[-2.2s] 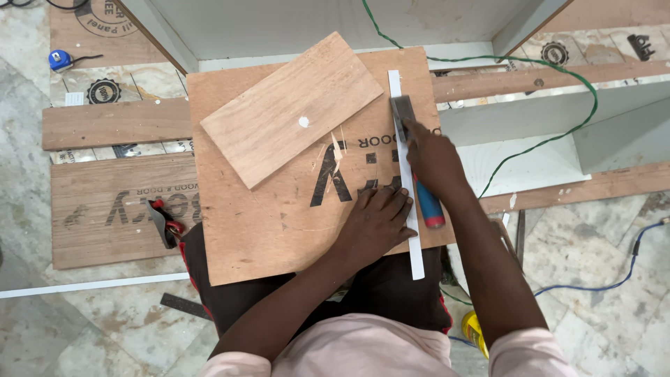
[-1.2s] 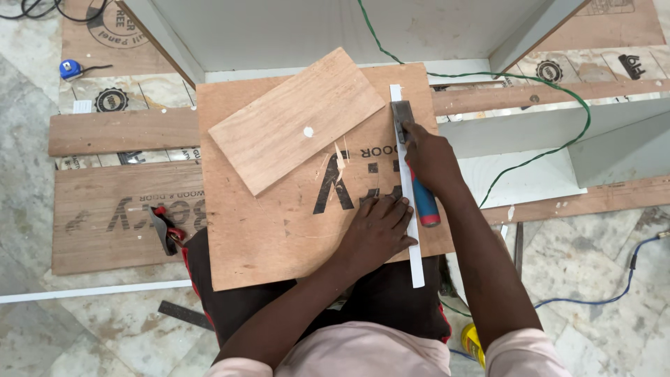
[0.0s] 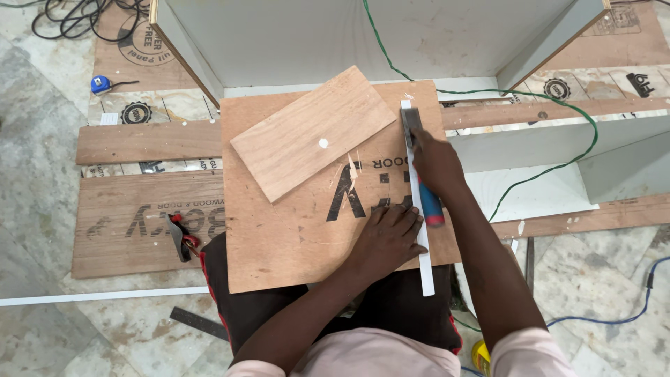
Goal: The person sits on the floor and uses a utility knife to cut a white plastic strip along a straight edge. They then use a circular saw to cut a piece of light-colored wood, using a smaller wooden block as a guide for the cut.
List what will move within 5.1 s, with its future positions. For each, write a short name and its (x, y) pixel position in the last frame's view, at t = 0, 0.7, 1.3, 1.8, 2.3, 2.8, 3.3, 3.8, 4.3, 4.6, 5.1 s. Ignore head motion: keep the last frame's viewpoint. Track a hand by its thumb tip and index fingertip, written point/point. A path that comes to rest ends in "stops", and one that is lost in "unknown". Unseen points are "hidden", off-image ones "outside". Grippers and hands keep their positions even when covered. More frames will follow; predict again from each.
scraper with blue and red handle: (423, 168) (419, 159) (423, 167) (430, 187) (432, 198) (432, 203) (429, 197) (427, 197) (435, 224) (433, 225) (430, 228)
right hand: (417, 149)/(415, 131) (414, 144)/(412, 126) (418, 149)/(415, 131) (424, 171)/(421, 151) (426, 180)/(422, 157) (425, 185)/(421, 162) (424, 180)/(421, 161) (421, 178)/(418, 157) (428, 208)/(425, 184) (425, 213)/(422, 187) (423, 208)/(421, 184)

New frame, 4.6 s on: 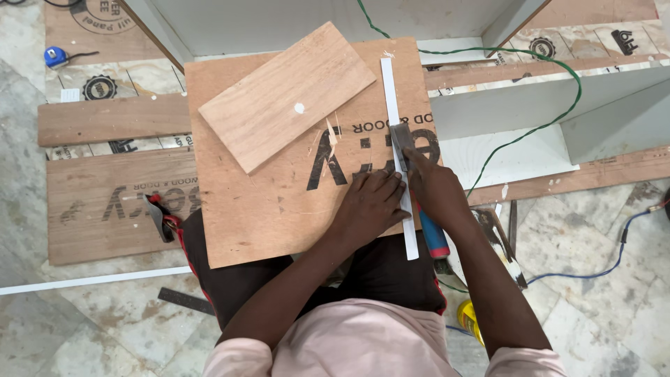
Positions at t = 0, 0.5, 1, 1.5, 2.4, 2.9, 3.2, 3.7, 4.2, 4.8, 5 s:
scraper with blue and red handle: (420, 191) (417, 194) (417, 191) (419, 194) (417, 192) (413, 176) (444, 141) (432, 220) (424, 210) (447, 173) (461, 205)
left hand: (407, 218)/(401, 185) (407, 218)/(401, 188) (408, 218)/(402, 187) (408, 215)/(402, 183) (408, 219)/(402, 188) (408, 218)/(403, 187) (407, 218)/(402, 186) (406, 219)/(401, 197) (405, 220)/(398, 200) (399, 214)/(398, 202) (373, 158)/(403, 144)
right hand: (412, 178)/(408, 152) (409, 174)/(407, 149) (411, 171)/(408, 146) (412, 174)/(409, 150) (410, 171)/(408, 147) (409, 157)/(404, 135) (444, 127)/(444, 103) (427, 208)/(420, 182) (417, 196)/(414, 170) (446, 150)/(449, 135) (459, 175)/(452, 184)

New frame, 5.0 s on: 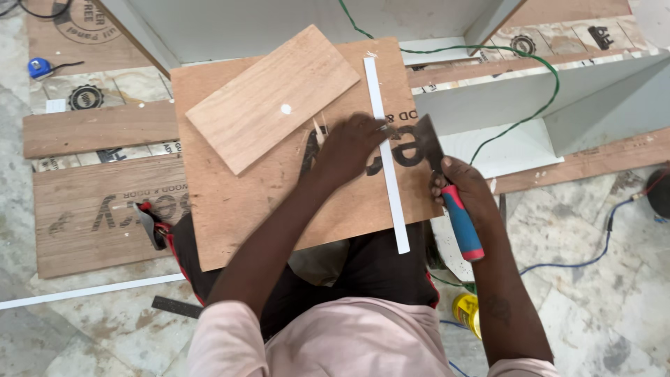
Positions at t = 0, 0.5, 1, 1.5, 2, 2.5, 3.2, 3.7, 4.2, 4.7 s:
scraper with blue and red handle: (448, 188) (460, 203) (392, 204) (435, 216) (419, 292) (414, 315) hidden hidden hidden hidden
short white plastic strip: (386, 155) (383, 165) (293, 73) (384, 145) (342, 153) (346, 151) (261, 60) (329, 132) (306, 96) (228, 187)
small plywood block with white dot: (273, 99) (273, 99) (273, 99) (273, 99) (273, 99) (273, 99) (252, 87) (297, 132) (289, 132) (268, 174)
left hand: (361, 147)/(389, 132) (377, 143)/(391, 141) (285, 109)/(276, 76) (361, 170)/(357, 148) (324, 169)/(327, 150) (301, 175)/(306, 157) (259, 71)/(227, 45) (311, 137)/(300, 107) (287, 123)/(282, 108) (215, 209)/(192, 183)
right hand: (444, 159)/(438, 169) (458, 180)/(454, 178) (385, 208)/(382, 181) (426, 225)/(438, 205) (418, 295)/(422, 286) (412, 312)/(413, 312) (453, 206)/(454, 206) (388, 178)/(396, 158) (364, 198)/(374, 168) (328, 261)/(329, 195)

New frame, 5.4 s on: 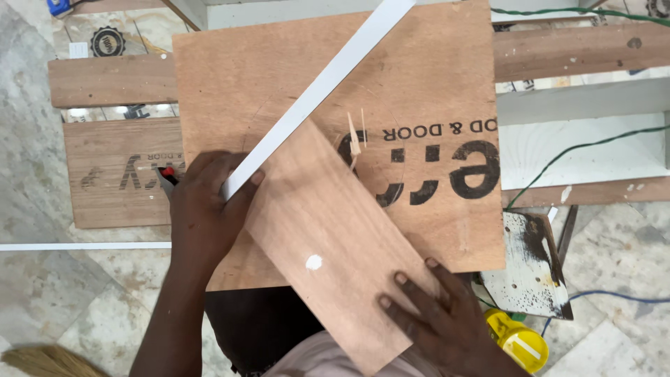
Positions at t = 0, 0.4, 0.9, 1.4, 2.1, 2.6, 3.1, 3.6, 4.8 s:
short white plastic strip: (304, 107) (347, 107) (416, 120) (417, 120) (420, 122) (439, 117) (435, 118) (428, 125) (430, 122)
small plywood block with white dot: (337, 243) (602, 174) (534, 149) (330, 138) (350, 132) (365, 132) (360, 131) (350, 143) (337, 146)
left hand: (260, 172)/(248, 157) (329, 132)/(328, 95) (330, 137)/(322, 102) (284, 142)/(263, 113) (328, 159)/(316, 122) (336, 165)/(325, 132) (307, 159)/(312, 134) (296, 154)/(306, 130) (291, 168)/(297, 148)
right hand: (407, 309)/(388, 291) (601, 265)/(631, 259) (561, 234)/(584, 208) (358, 268)/(362, 212) (447, 125)/(440, 112) (405, 178)/(418, 146) (391, 189)/(413, 151) (387, 205)/(403, 169) (375, 205)/(389, 166)

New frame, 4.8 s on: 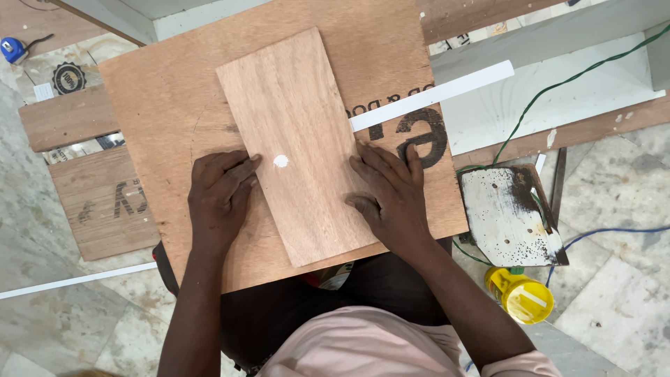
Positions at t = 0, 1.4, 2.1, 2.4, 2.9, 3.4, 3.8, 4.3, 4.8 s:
short white plastic strip: (381, 114) (377, 116) (367, 116) stops
small plywood block with white dot: (299, 148) (296, 150) (299, 148) (298, 155) (281, 150) (279, 148) (280, 147) (293, 145) (296, 146)
green circular saw with wooden base: (510, 217) (510, 217) (510, 217) (510, 217) (510, 217) (513, 203) (529, 196) (638, 281) (378, 287)
left hand: (256, 178)/(257, 158) (254, 179)/(254, 165) (274, 180)/(270, 156) (351, 152)/(339, 106) (321, 144)/(304, 114) (316, 141)/(304, 115) (320, 140)/(314, 106) (324, 137)/(321, 103) (323, 137)/(323, 105)
right hand: (345, 201)/(352, 161) (344, 202)/(350, 158) (347, 198)/(353, 158) (349, 199)/(354, 164) (575, 254)/(565, 250) (522, 238)/(515, 232) (553, 230)/(547, 225) outside (510, 249)/(521, 230)

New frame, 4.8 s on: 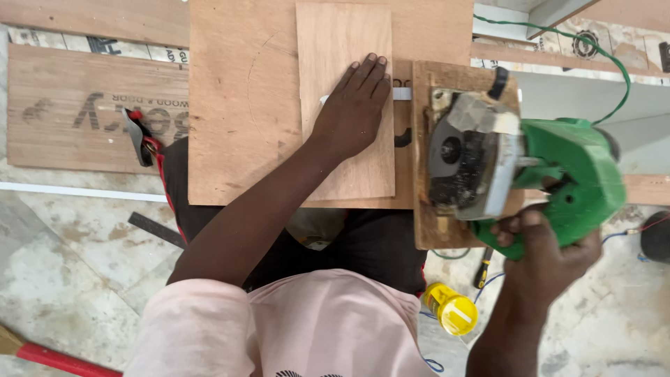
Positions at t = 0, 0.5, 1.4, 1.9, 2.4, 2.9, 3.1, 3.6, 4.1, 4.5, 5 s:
small plywood block with white dot: (347, 102) (343, 98) (343, 93) (344, 91) (347, 96) (345, 91) stops
green circular saw with wooden base: (508, 162) (441, 123) (444, 100) (464, 101) (480, 113) (458, 94) (444, 91) (445, 86) (449, 86) (452, 90) (453, 90)
right hand: (534, 205)/(542, 194) (475, 185)/(494, 165) (475, 165)/(488, 139) (479, 164)/(489, 138) (479, 164)/(488, 136) (478, 154)/(487, 125) (477, 152)/(487, 121) (476, 148)/(482, 121) (479, 145)/(486, 115) (481, 153)/(487, 126) (481, 155)/(487, 124)

